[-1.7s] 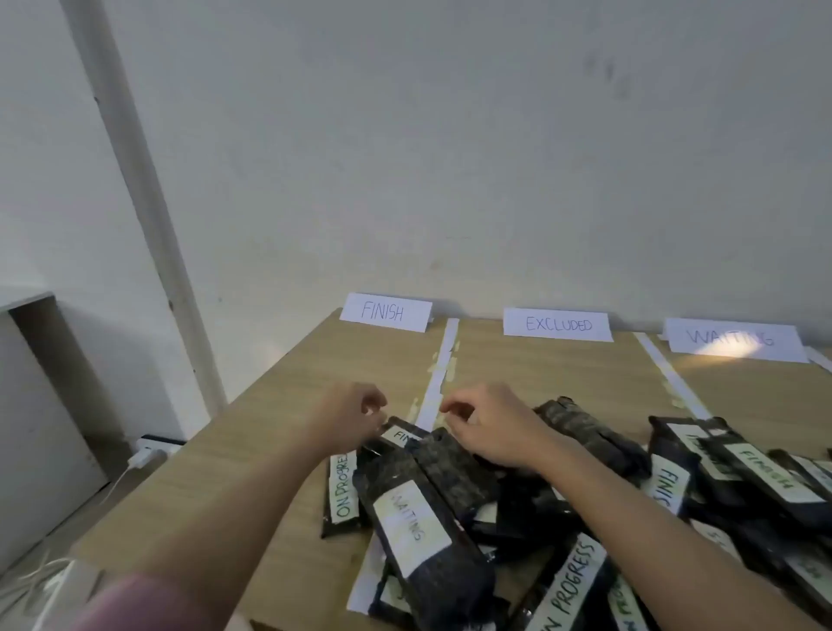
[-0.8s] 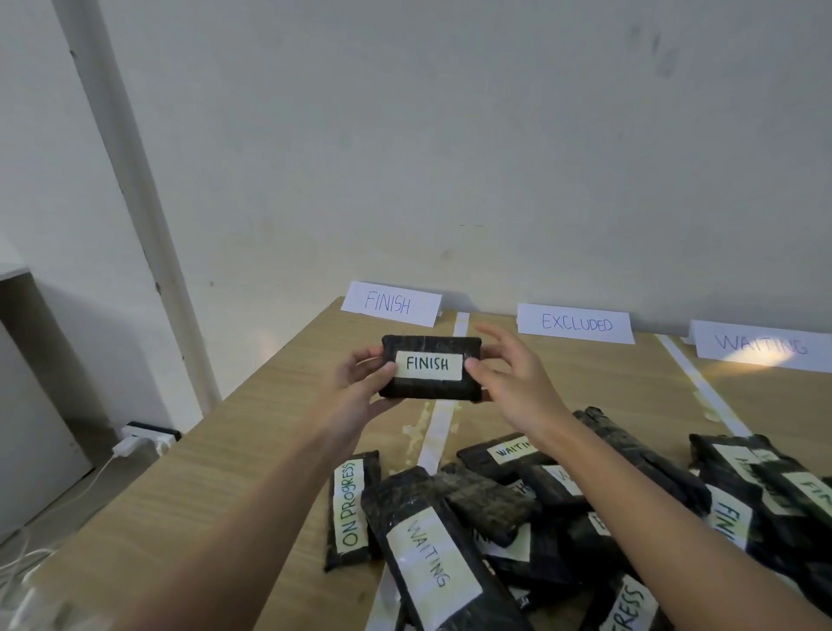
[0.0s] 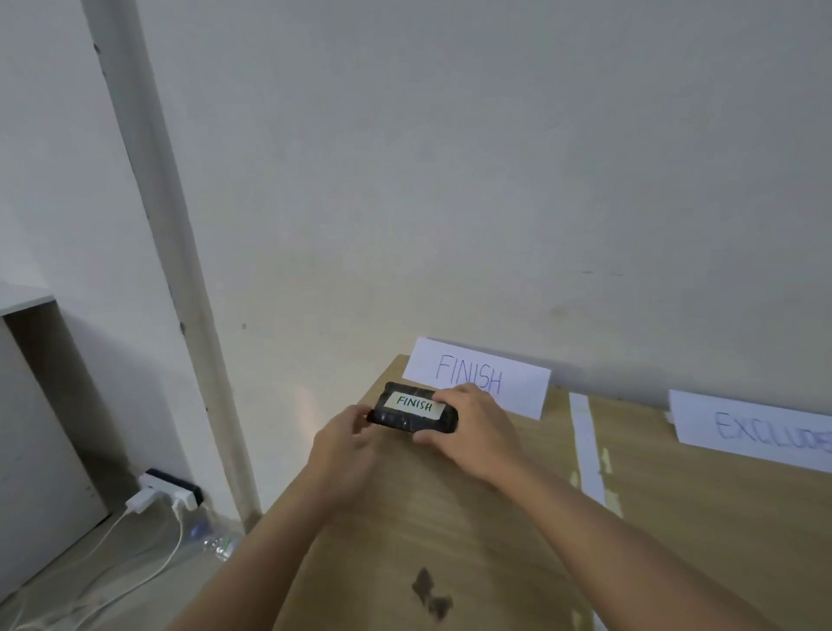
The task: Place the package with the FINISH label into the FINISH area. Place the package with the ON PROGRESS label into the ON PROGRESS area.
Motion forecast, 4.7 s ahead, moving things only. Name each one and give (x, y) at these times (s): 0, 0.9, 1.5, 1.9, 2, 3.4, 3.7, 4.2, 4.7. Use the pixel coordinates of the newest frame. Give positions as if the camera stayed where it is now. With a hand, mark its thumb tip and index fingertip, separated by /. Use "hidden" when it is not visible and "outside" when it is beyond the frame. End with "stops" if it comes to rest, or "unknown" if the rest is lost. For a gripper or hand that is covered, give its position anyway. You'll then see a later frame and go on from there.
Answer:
left hand: (369, 435)/(369, 405) (422, 552)/(435, 545) outside outside outside outside outside outside unknown
right hand: (411, 428)/(430, 392) (474, 551)/(482, 563) outside outside/(657, 624) outside/(685, 612) unknown

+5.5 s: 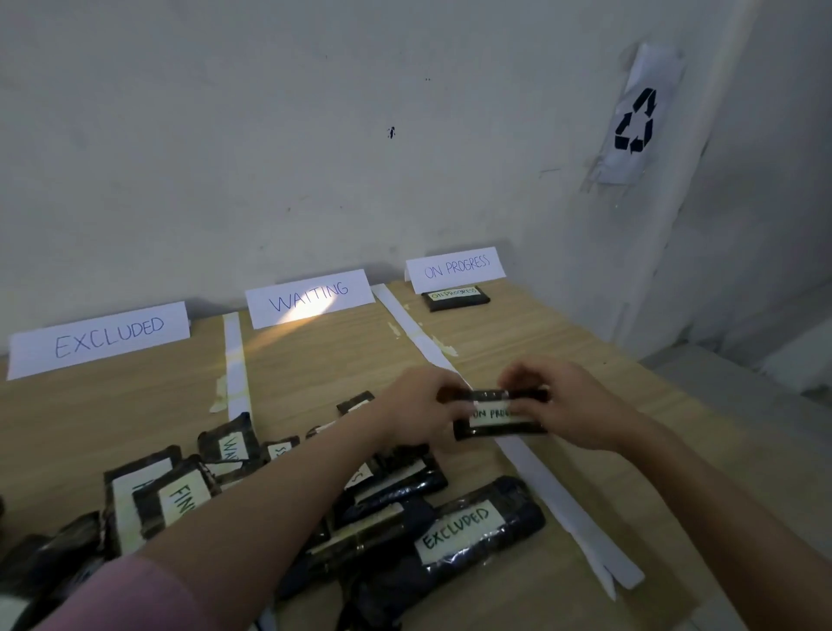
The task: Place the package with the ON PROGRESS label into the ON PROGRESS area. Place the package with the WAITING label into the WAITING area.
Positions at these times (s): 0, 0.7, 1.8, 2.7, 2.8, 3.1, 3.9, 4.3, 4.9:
black package labeled ON PROGRESS: (501, 412) (485, 318) (455, 317) stops
black package labeled WAITING: (358, 406) (358, 406) (358, 406) (346, 384) (327, 371) (277, 364) (299, 328) (282, 333) (286, 333)
left hand: (475, 402)/(473, 400) (440, 319)/(432, 308) (415, 332)/(420, 321) (297, 393)/(293, 367) (295, 375)/(284, 353) (242, 351)/(251, 350) (245, 365)/(248, 363) (242, 359)/(247, 357) (181, 390)/(185, 385)
right hand: (507, 404)/(498, 390) (492, 329)/(486, 297) (463, 313)/(448, 300) (352, 374)/(346, 365) (336, 356)/(318, 345) (281, 378)/(275, 325) (312, 331)/(296, 319) (298, 332)/(278, 320) (233, 378)/(243, 380)

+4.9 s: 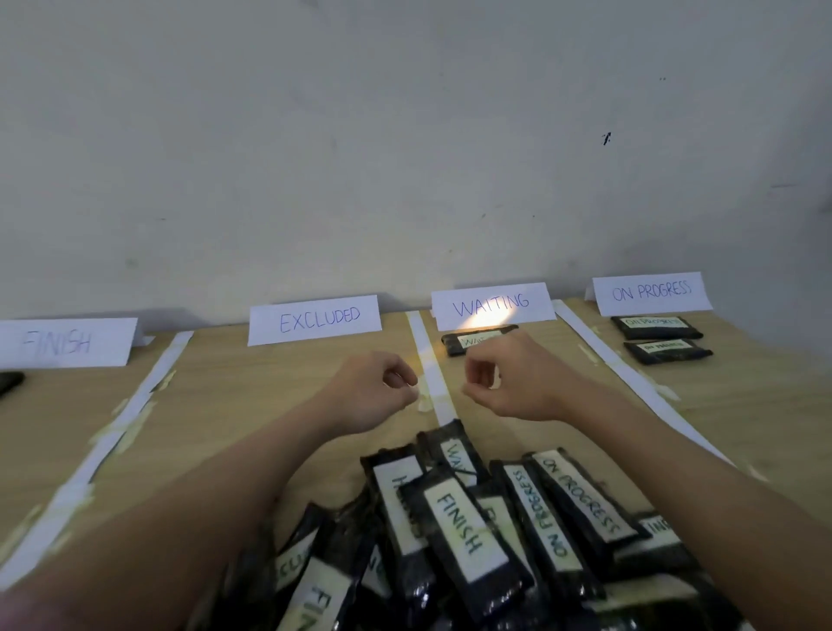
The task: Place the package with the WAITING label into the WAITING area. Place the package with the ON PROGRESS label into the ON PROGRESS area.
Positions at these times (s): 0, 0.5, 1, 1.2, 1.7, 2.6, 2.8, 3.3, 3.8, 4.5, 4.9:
black package labeled WAITING: (455, 458) (443, 443) (432, 388) (415, 360) (434, 380) (487, 366) (487, 371) stops
black package labeled ON PROGRESS: (585, 498) (585, 498) (585, 498) (585, 498) (585, 498) (585, 498) (585, 498) (585, 498) (564, 410) (518, 388) (456, 402)
left hand: (417, 387)/(419, 383) (394, 433)/(397, 422) (402, 372)/(413, 373) (372, 356)/(386, 358) (402, 381)/(406, 373) (455, 391)/(452, 387) (457, 397)/(454, 391) (505, 424)/(506, 416) (568, 431)/(545, 419) (487, 351)/(486, 355) (416, 388)/(419, 389)
right hand: (465, 385)/(474, 388) (442, 451)/(459, 456) (423, 398)/(431, 340) (430, 410)/(441, 335) (426, 416)/(437, 346) (484, 379)/(469, 348) (486, 386)/(470, 347) (543, 463)/(558, 457) (584, 377)/(579, 359) (540, 411)/(547, 376) (487, 389)/(494, 362)

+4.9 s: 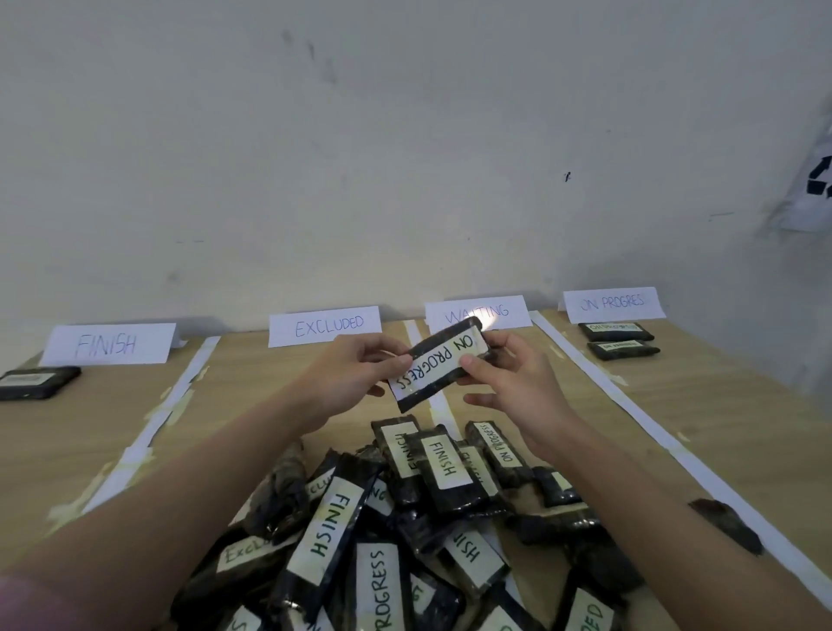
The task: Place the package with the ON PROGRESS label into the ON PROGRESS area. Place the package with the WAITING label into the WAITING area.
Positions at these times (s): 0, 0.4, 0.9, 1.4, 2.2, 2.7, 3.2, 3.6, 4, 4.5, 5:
black package labeled ON PROGRESS: (439, 363) (434, 337) (619, 360) (698, 354) (691, 349) stops
black package labeled WAITING: (559, 484) (559, 484) (559, 484) (559, 484) (559, 484) (579, 479) (584, 430) (559, 403) (525, 385) (487, 390) (494, 389)
left hand: (412, 357)/(413, 358) (419, 354)/(413, 349) (605, 358)/(588, 352) (648, 386)/(646, 370) (620, 378)/(626, 375) (560, 436)/(565, 431) (561, 417)/(556, 407) (539, 386)/(543, 387) (481, 375)/(477, 366) (464, 385)/(465, 377) (470, 396)/(476, 390)
right hand: (462, 356)/(468, 339) (411, 320)/(464, 323) (610, 385)/(606, 339) (709, 364)/(683, 332) (674, 350)/(652, 338) (592, 478)/(569, 457) (602, 444)/(580, 404) (568, 430)/(554, 390) (530, 391)/(513, 364) (493, 394)/(475, 372) (487, 430)/(502, 437)

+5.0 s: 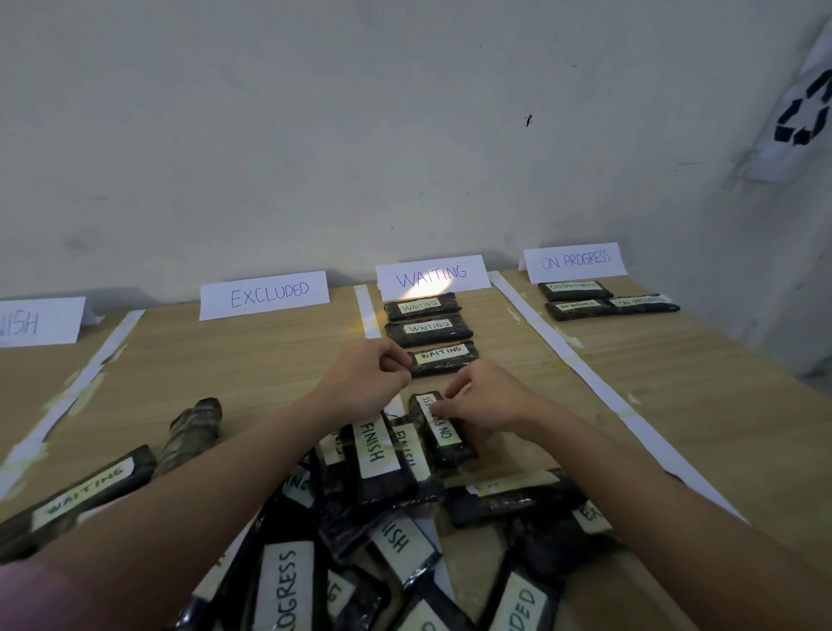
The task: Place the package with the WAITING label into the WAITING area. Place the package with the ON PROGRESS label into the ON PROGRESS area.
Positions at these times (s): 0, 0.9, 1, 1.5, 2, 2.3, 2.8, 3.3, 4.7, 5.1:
black package labeled ON PROGRESS: (441, 427) (522, 357) (537, 360) (621, 333) (602, 326) stops
black package labeled FINISH: (376, 451) (376, 451) (376, 451) (376, 451) (376, 451) (376, 451) (376, 451) (373, 443) (331, 348) (72, 347)
left hand: (408, 369)/(415, 362) (493, 345)/(488, 349) (526, 346)/(518, 348) (566, 368)/(551, 352) (557, 378)/(557, 366) (541, 382)/(544, 375) (450, 414)/(465, 412) (330, 419)/(342, 400) (284, 344)/(295, 340) outside
right hand: (428, 404)/(445, 409) (527, 369)/(541, 308) (543, 394)/(524, 338) (634, 379)/(604, 343) (603, 339)/(579, 304) (567, 357)/(551, 342) (503, 442)/(490, 439) (344, 470)/(408, 455) (325, 382)/(323, 314) (21, 395)/(43, 325)

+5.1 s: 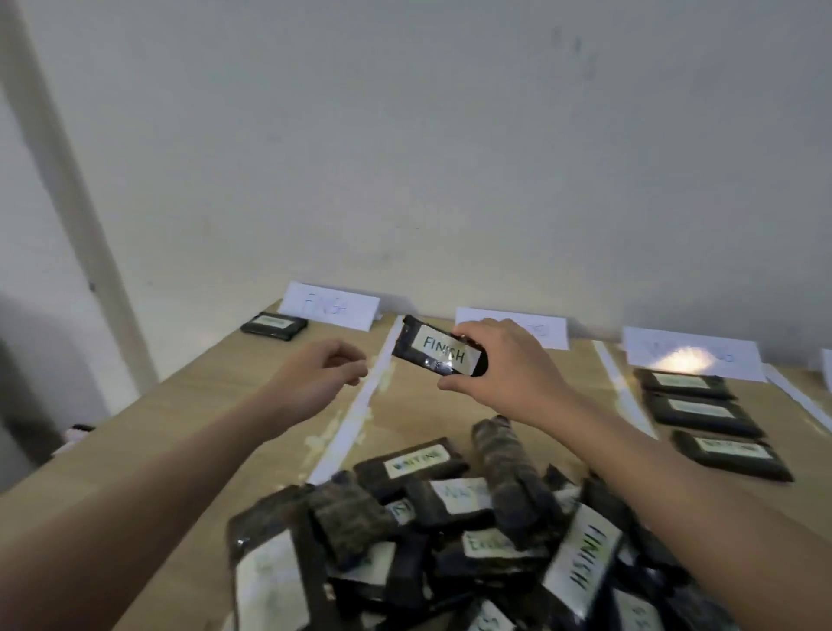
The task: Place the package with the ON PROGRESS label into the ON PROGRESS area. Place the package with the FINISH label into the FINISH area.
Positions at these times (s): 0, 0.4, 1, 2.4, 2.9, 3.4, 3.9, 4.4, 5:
black package labeled FINISH: (439, 347) (324, 334) (330, 335) (332, 333) (332, 333) (332, 333) (332, 333) hidden hidden
black package labeled WAITING: (411, 466) (411, 466) (411, 466) (426, 400) (542, 391) (746, 446) outside (777, 401) (754, 398)
left hand: (366, 362)/(369, 362) (279, 393)/(287, 380) (291, 387)/(298, 375) (395, 389)/(400, 383) (517, 372)/(517, 364) (706, 433)/(679, 426) (774, 461)/(766, 441) (729, 406)/(700, 378) (709, 404)/(680, 383)
right hand: (430, 379)/(441, 329) (311, 348)/(330, 320) (323, 339)/(334, 318) (463, 378)/(460, 372) (541, 423)/(563, 347) (745, 478)/(777, 406) outside (789, 413)/(787, 371) (763, 401)/(755, 369)

